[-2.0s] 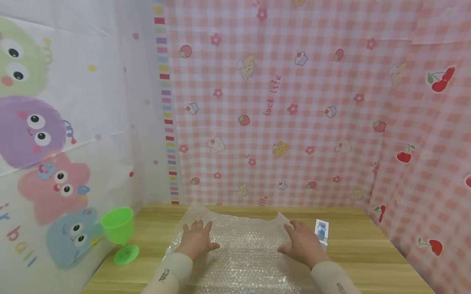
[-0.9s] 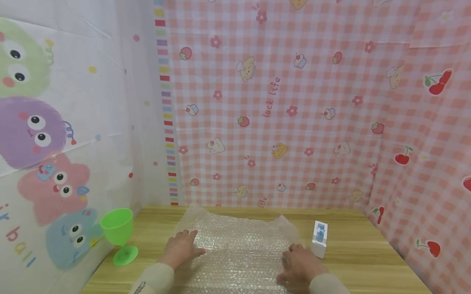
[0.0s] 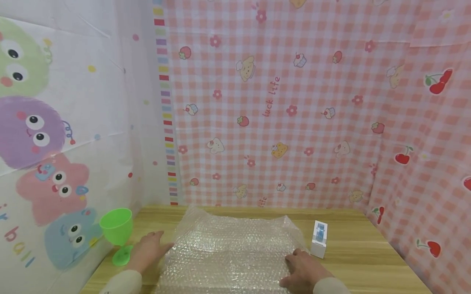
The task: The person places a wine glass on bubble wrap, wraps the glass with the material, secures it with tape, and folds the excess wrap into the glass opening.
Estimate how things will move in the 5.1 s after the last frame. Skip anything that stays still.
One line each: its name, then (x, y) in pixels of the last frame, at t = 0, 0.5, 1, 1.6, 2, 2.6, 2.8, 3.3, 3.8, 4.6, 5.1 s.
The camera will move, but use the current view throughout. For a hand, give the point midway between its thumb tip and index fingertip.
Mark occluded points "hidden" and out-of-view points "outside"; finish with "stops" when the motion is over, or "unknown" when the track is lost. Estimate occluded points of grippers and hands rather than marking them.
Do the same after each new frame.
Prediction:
green plastic wine glass: (119, 235) (119, 235) (119, 235) (119, 235) (119, 234) (123, 234) (125, 233) (136, 226) (147, 218) (182, 232) (183, 241)
left hand: (170, 234) (148, 245) (131, 249) (128, 238) (128, 232) (128, 229) (129, 227) (140, 220) (148, 215) (182, 242) (183, 251)

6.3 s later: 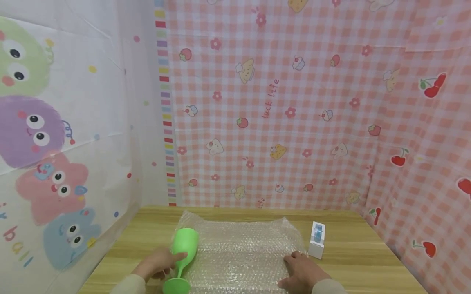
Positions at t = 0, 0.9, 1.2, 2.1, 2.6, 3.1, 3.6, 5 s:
green plastic wine glass: (183, 257) (185, 257) (185, 258) (193, 258) (199, 258) (201, 258) (202, 258) (212, 258)
clear bubble wrap sheet: (235, 257) (236, 257) (237, 257) (240, 257) (243, 257) (245, 256) (245, 256) (252, 254)
left hand: (182, 254) (181, 243) (181, 240) (194, 239) (202, 240) (204, 239) (204, 238) (211, 236)

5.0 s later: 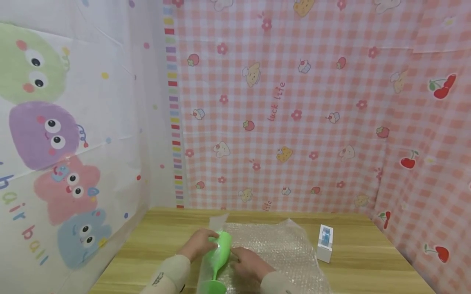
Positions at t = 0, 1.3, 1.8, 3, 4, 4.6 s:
green plastic wine glass: (219, 260) (222, 259) (222, 259) (227, 259) (231, 259) (232, 259)
left hand: (218, 237) (225, 242) (223, 241) (232, 244) (235, 243) (233, 239)
right hand: (228, 249) (226, 250) (227, 249) (233, 251) (238, 250) (239, 247)

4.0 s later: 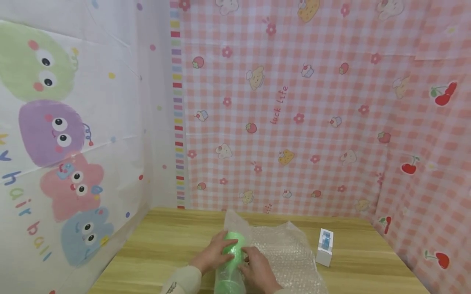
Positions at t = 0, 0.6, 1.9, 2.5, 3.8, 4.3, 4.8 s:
green plastic wine glass: (231, 261) (233, 261) (238, 262) (238, 263) (239, 263) stops

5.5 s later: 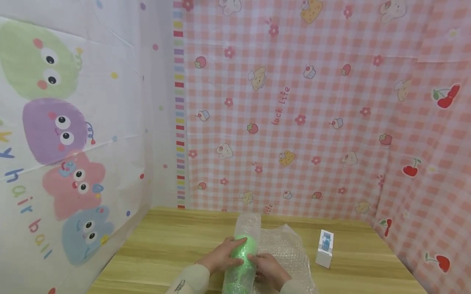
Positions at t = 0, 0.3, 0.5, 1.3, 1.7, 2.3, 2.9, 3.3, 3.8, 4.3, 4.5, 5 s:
left hand: (244, 245) (243, 247) (243, 247) (237, 240) (235, 241) (236, 244) (241, 244) (248, 249) stops

